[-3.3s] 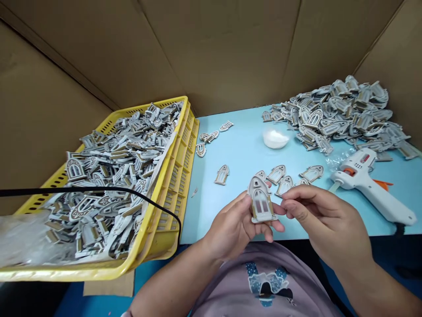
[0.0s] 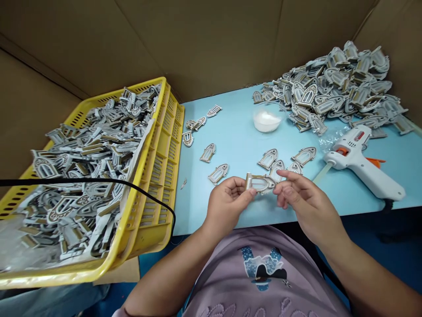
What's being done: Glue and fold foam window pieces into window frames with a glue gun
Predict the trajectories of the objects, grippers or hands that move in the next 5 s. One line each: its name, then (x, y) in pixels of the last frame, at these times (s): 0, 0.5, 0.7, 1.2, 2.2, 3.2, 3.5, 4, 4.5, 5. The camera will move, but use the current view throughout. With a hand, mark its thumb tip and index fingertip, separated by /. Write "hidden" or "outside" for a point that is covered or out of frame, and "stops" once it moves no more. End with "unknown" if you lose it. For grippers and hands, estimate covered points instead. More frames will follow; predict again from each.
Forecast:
white arched foam window: (260, 183) (254, 202) (250, 214) (246, 207) (254, 212) (251, 208) (253, 209) (251, 209) (234, 186) (231, 170)
left hand: (255, 189)/(250, 191) (239, 215)/(257, 209) (235, 206)/(264, 224) (240, 214)/(257, 222) (244, 203)/(265, 224) (245, 213)/(264, 222) (248, 215)/(266, 225) (241, 210)/(265, 225) (230, 183)/(231, 194) (254, 160)/(243, 151)
right hand: (283, 187)/(278, 174) (280, 187)/(272, 195) (265, 189)/(263, 199) (261, 216)/(254, 205) (281, 198)/(280, 206) (268, 201)/(264, 200) (267, 198)/(265, 203) (311, 211)/(312, 229) unknown

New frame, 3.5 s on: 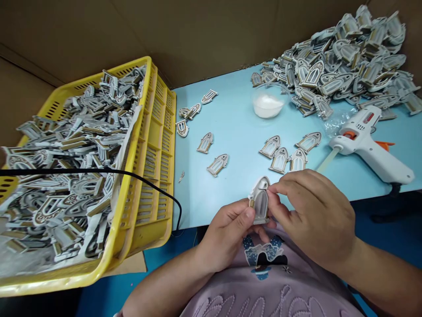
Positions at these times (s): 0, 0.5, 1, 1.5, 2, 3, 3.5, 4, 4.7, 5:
white arched foam window: (259, 201) (258, 201) (235, 177) (230, 160) (226, 145) stops
white arched foam window: (269, 146) (269, 146) (269, 146) (269, 146) (261, 145) (222, 101) (221, 105) (237, 109) (252, 115) (254, 115)
left hand: (255, 208)/(274, 218) (247, 204)/(273, 218) (231, 175)/(233, 186) (255, 149)/(243, 140) (256, 157)/(256, 146) (220, 119)/(237, 117) (218, 121)/(235, 124) (231, 130)/(248, 130) (260, 142)/(253, 120) (256, 140)/(258, 122)
right hand: (274, 189)/(273, 194) (332, 203)/(333, 223) unknown

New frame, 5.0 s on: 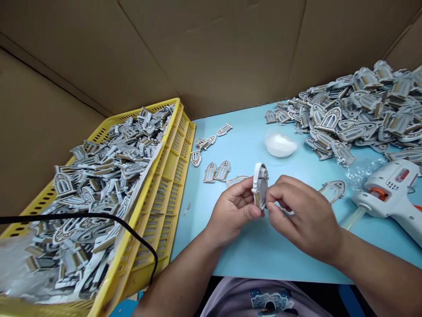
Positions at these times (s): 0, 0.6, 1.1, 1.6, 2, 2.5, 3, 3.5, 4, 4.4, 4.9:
white arched foam window: (260, 186) (245, 188) (259, 194) (256, 189) (245, 183) (247, 182) (251, 186) stops
white arched foam window: (291, 206) (291, 206) (291, 206) (291, 206) (291, 206) (291, 206) (291, 206) (291, 203) (260, 204) (255, 195) (261, 196)
left hand: (261, 210)/(266, 179) (234, 201)/(257, 192) (259, 217)/(258, 183) (256, 206)/(261, 181) (236, 191)/(252, 186) (239, 187)/(253, 189) (252, 187)/(251, 176) (260, 190)/(256, 175) (250, 199)/(268, 207) (245, 193)/(264, 196) (254, 194)/(263, 207)
right hand: (272, 200)/(271, 209) (288, 206)/(287, 210) (268, 202)/(263, 204) (273, 211)/(276, 222) (300, 183)/(302, 195) (268, 210)/(258, 180) (298, 169)/(294, 168) (304, 205)/(290, 193) (276, 202)/(256, 175) (275, 197)/(260, 186) (270, 210)/(267, 220)

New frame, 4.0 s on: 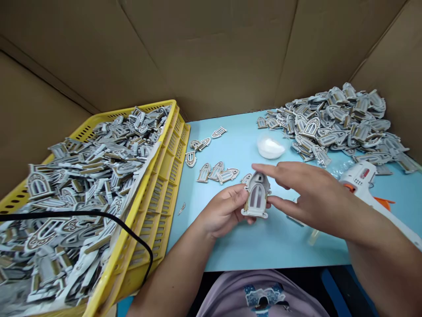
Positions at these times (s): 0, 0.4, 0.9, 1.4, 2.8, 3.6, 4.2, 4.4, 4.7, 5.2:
white arched foam window: (256, 195) (250, 184) (257, 185) (250, 181) (250, 179) (256, 184) (252, 184) (249, 183) (244, 179) (239, 173)
left hand: (249, 190)/(263, 198) (244, 185)/(260, 189) (251, 186)/(258, 199) (238, 183)/(261, 184) (238, 179)/(257, 181) (246, 185)/(261, 190) (240, 180)/(258, 189) (237, 179)/(257, 186) (232, 176)/(252, 179) (228, 171)/(246, 165)
right hand: (269, 194)/(254, 170) (269, 188)/(257, 179) (265, 200)/(262, 209) unknown

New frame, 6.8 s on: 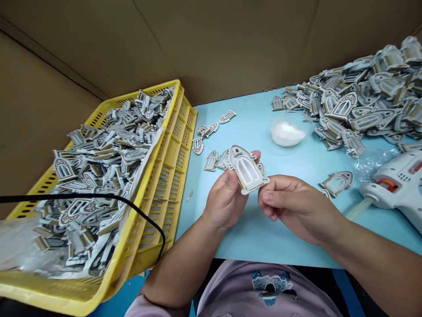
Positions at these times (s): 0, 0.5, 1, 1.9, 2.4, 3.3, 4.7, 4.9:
white arched foam window: (247, 170) (247, 170) (248, 176) (245, 169) (256, 174) stops
white arched foam window: (316, 210) (316, 210) (316, 210) (316, 210) (316, 210) (315, 219) (272, 217) (271, 213)
right hand: (267, 192)/(273, 204) (248, 200)/(250, 208) (350, 149)/(349, 172) (284, 185)/(292, 206) outside (352, 207)/(340, 209) (362, 203)/(353, 205) (306, 238)/(300, 243)

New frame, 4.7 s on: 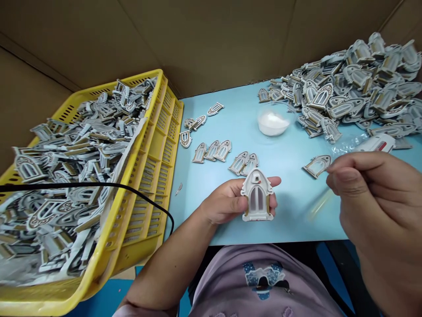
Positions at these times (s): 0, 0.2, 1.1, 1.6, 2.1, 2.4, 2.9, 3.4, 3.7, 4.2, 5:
white arched foam window: (239, 163) (239, 163) (239, 163) (239, 163) (239, 163) (239, 163) (239, 163) (239, 163) (239, 163) (221, 150) hidden
white arched foam window: (250, 164) (250, 164) (250, 164) (250, 164) (250, 164) (250, 164) (250, 164) (250, 164) (250, 164) (237, 163) hidden
white arched foam window: (257, 195) (256, 192) (251, 166) (251, 166) (251, 166) (251, 166) (251, 166) (251, 166) (251, 166) (247, 168) hidden
white arched foam window: (317, 166) (317, 166) (317, 166) (310, 164) (266, 214) (252, 223) (240, 214) (236, 199) (223, 177) hidden hidden
left hand: (247, 203)/(277, 183) (249, 200)/(274, 177) (257, 151)/(247, 135) (308, 178)/(299, 164) (264, 251)/(263, 193) (234, 225)/(264, 216) (227, 217)/(253, 216) (228, 197)/(237, 212) (220, 170)/(223, 179) (227, 148)/(212, 130) (229, 152)/(228, 158)
right hand: (332, 170)/(325, 174) (288, 209)/(283, 216) (344, 234)/(346, 260) (373, 219)/(368, 237) (279, 213)/(274, 211) (260, 216)/(267, 225) (273, 206)/(263, 203) (276, 213)/(272, 220) (269, 180)/(275, 193) (265, 153)/(265, 162) (294, 177)/(268, 174)

